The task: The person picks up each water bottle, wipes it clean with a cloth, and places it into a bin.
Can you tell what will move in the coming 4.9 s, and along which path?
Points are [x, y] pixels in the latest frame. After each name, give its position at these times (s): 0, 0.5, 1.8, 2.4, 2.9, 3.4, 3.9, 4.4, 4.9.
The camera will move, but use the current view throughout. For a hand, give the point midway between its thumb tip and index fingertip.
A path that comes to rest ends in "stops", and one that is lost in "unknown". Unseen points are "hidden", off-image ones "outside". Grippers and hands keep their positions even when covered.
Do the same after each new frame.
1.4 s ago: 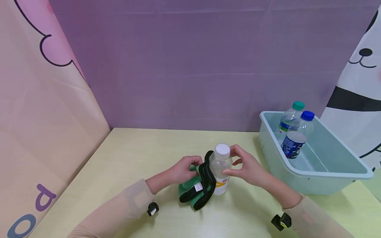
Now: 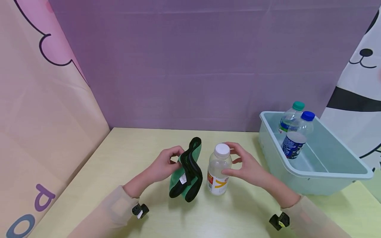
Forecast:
green cloth with black trim: [187, 172] [184, 172] [186, 170] [196, 166] [202, 170] [200, 180] [201, 178] [204, 167] [201, 180]
left hand: [180, 161] [177, 162] [178, 159] [190, 155] [198, 157] [195, 168] [195, 166] [199, 155] [196, 167]

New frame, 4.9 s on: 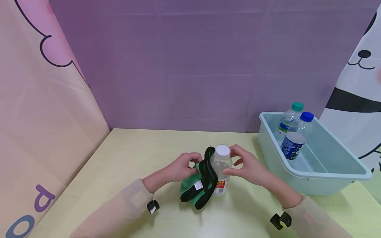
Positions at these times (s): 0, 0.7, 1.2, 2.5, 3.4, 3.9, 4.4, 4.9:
green cloth with black trim: [201, 180] [201, 180] [203, 169] [200, 177] [191, 169] [184, 169] [189, 169] [199, 169]
left hand: [195, 168] [195, 167] [197, 157] [195, 166] [185, 158] [178, 157] [183, 157] [195, 156]

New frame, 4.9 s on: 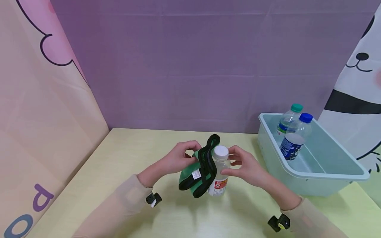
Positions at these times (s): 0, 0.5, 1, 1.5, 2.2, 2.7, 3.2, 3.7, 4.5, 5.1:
green cloth with black trim: [199, 169] [197, 181] [199, 174] [203, 167] [196, 183] [199, 171] [200, 170] [197, 182] [194, 181] [189, 177]
clear bottle with white cap: [220, 172] [220, 171] [220, 172] [222, 173] [219, 172] [220, 172] [220, 172] [219, 172] [221, 172] [246, 160]
left hand: [195, 156] [194, 167] [195, 161] [199, 155] [194, 170] [196, 159] [197, 158] [194, 171] [190, 169] [184, 166]
right hand: [216, 162] [217, 162] [217, 162] [217, 162] [217, 161] [217, 162] [217, 162] [217, 162] [217, 160] [245, 148]

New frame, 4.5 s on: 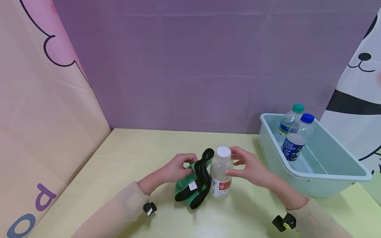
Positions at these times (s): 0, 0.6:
clear bottle with white cap: [221, 173] [247, 160]
right hand: [218, 160] [246, 148]

